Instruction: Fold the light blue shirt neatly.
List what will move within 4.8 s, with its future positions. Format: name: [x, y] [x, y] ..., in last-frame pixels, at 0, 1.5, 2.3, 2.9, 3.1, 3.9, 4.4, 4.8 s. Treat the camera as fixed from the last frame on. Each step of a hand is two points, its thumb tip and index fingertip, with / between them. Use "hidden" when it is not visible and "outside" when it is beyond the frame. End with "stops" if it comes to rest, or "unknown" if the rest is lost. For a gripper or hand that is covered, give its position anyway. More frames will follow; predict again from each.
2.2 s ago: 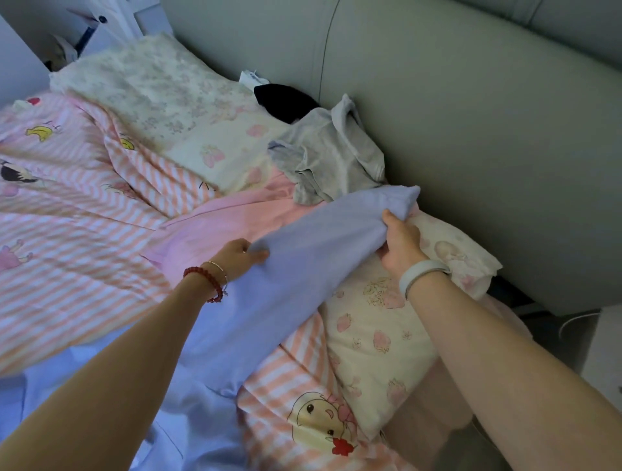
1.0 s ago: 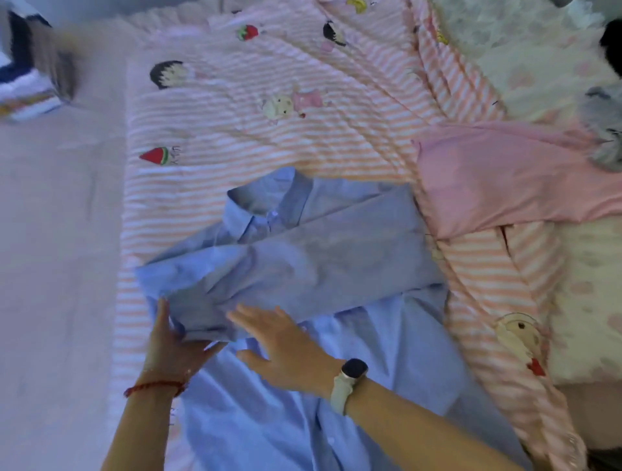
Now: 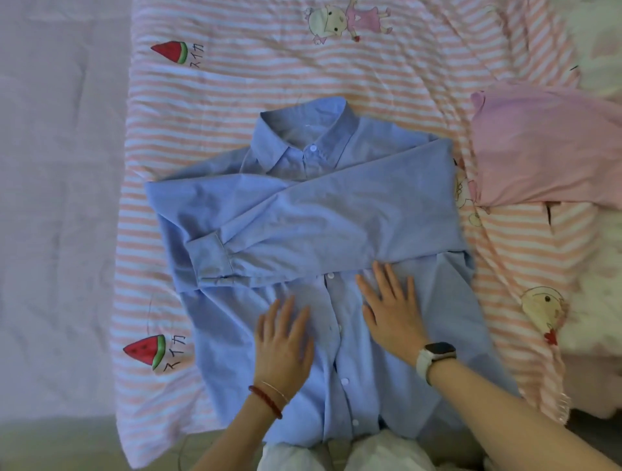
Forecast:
light blue shirt: [326, 277] [326, 277] [327, 272] [320, 268] [320, 268] [332, 296] [345, 333] [347, 345]
left hand: [309, 336]/[304, 306] [364, 410]/[363, 391] [328, 403]/[319, 379] [263, 196]/[247, 162] [257, 167]/[238, 140] [258, 213]/[253, 217] [299, 406]/[295, 403] [268, 318]/[262, 303]
right hand: [366, 304]/[363, 277] [441, 440]/[434, 424] [501, 409]/[510, 381] [374, 194]/[373, 169] [365, 152]/[370, 125] [397, 186]/[403, 202] [466, 390]/[452, 377] [433, 306]/[422, 293]

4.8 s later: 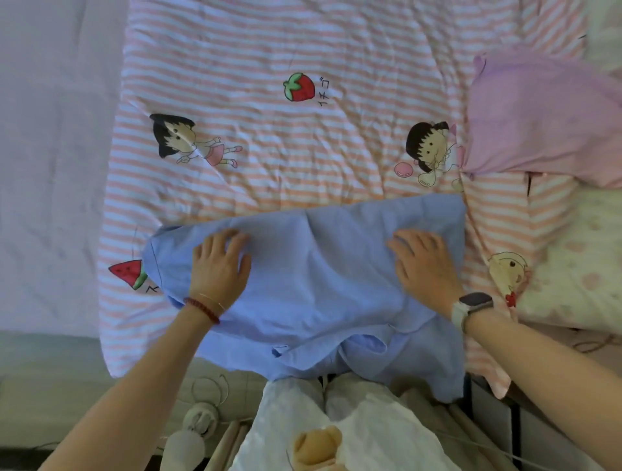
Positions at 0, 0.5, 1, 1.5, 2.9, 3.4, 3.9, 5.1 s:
light blue shirt: [316, 286] [318, 284] [324, 282] [332, 246] [319, 197] stops
left hand: [244, 252]/[240, 239] [216, 222]/[204, 234] [224, 244]/[217, 222] [209, 157]/[194, 158] [250, 206]/[247, 182] [216, 158]/[201, 135] [249, 153]/[240, 127] [346, 224]/[334, 193]
right hand: [401, 257]/[394, 247] [403, 202]/[409, 196] [422, 205]/[419, 188] [472, 136]/[469, 130] [349, 213]/[349, 195] [388, 191]/[396, 170] [385, 172]/[393, 147] [447, 211]/[443, 210]

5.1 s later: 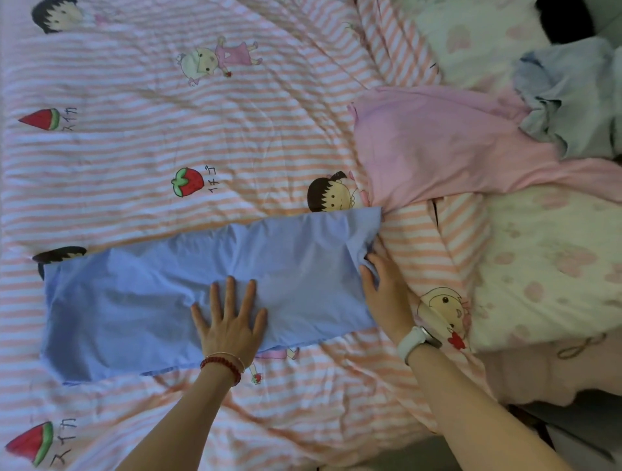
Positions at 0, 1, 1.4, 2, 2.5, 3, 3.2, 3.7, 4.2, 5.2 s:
light blue shirt: [219, 293] [224, 294] [224, 297] [125, 307] [127, 305] [147, 308] [147, 308] [149, 310] [115, 352] outside
left hand: [263, 309]/[245, 276] [262, 306]/[247, 274] [257, 314]/[243, 277] [11, 349]/[45, 339] [50, 336]/[52, 339] [98, 312]/[94, 286] [112, 304]/[111, 283] [84, 304]/[65, 300] [20, 363]/[5, 352] outside
right hand: [361, 264]/[360, 261] [375, 257]/[379, 264] [368, 254]/[372, 264] [37, 323]/[40, 303] [157, 322]/[170, 303] [157, 322]/[171, 297] [173, 317]/[181, 292] [201, 274]/[216, 271] [172, 301]/[185, 286] outside

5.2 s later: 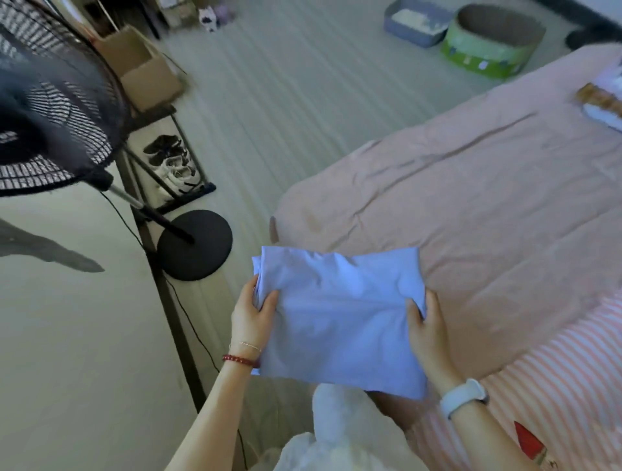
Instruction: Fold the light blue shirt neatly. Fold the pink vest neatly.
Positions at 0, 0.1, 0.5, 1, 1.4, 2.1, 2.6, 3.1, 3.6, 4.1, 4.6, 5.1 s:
light blue shirt: [340, 319] [328, 294] [288, 167] [289, 60] [308, 18] outside outside outside outside stops
left hand: [275, 290]/[269, 277] [265, 265]/[256, 253] [235, 133]/[229, 126] [251, 14]/[247, 7] outside outside outside outside outside outside outside outside
right hand: [407, 298]/[408, 293] [391, 271]/[391, 265] [336, 141]/[335, 137] [322, 36]/[321, 37] outside outside outside outside outside outside outside outside

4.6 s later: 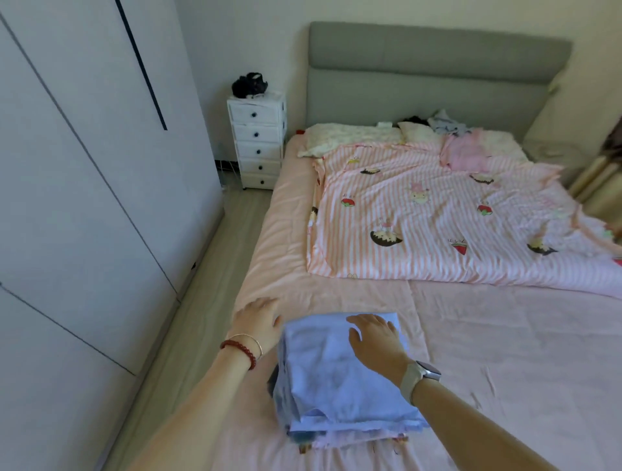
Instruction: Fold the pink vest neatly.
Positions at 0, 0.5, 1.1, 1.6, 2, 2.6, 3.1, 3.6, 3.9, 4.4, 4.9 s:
pink vest: [465, 151] [465, 151] [465, 151] [465, 151] [465, 151] [465, 151] [465, 151] [458, 154] [450, 146] [409, 132] [379, 141]
gray garment: [447, 123] [447, 123] [447, 123] [447, 123] [447, 123] [447, 123] [447, 123] [447, 123] [447, 123] [426, 112] [400, 127]
black garment: [416, 121] [416, 121] [416, 121] [416, 121] [416, 121] [416, 121] [416, 121] [416, 121] [416, 121] [416, 121] [406, 108]
left hand: [280, 311]/[279, 292] outside [63, 319]/[71, 304] [185, 188]/[192, 183] [246, 140]/[252, 138] [338, 122]/[345, 121] [386, 156]/[393, 149] [385, 163]/[389, 162] [385, 163]/[390, 159] [382, 139]/[384, 146] [361, 149]/[368, 153]
right hand: [351, 325]/[345, 310] [112, 448]/[122, 419] [151, 314]/[159, 304] [222, 204]/[230, 200] [269, 155]/[276, 156] [353, 141]/[360, 143] [404, 157]/[413, 159] [439, 161]/[450, 162] [430, 158]/[428, 159] [383, 145]/[381, 147] [346, 160]/[347, 158]

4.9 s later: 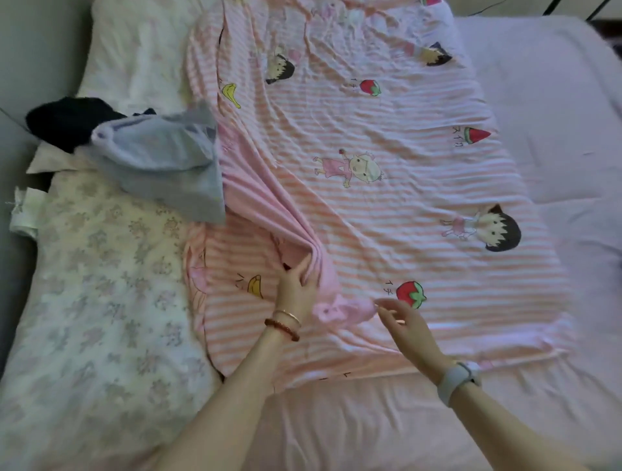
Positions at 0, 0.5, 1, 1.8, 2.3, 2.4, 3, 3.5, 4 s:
pink vest: [277, 218] [315, 294] [369, 338] [393, 366] [523, 442] [534, 469] outside [480, 280] [418, 237]
gray garment: [165, 160] [207, 222] stops
black garment: [76, 121] [184, 161] stops
left hand: [314, 269]/[312, 251] [301, 332]/[298, 330] [337, 295]/[332, 260] [335, 361]/[341, 360] outside outside unknown
right hand: [374, 308]/[369, 305] [331, 320]/[348, 285] [447, 370]/[454, 354] [435, 295]/[432, 296] outside outside unknown

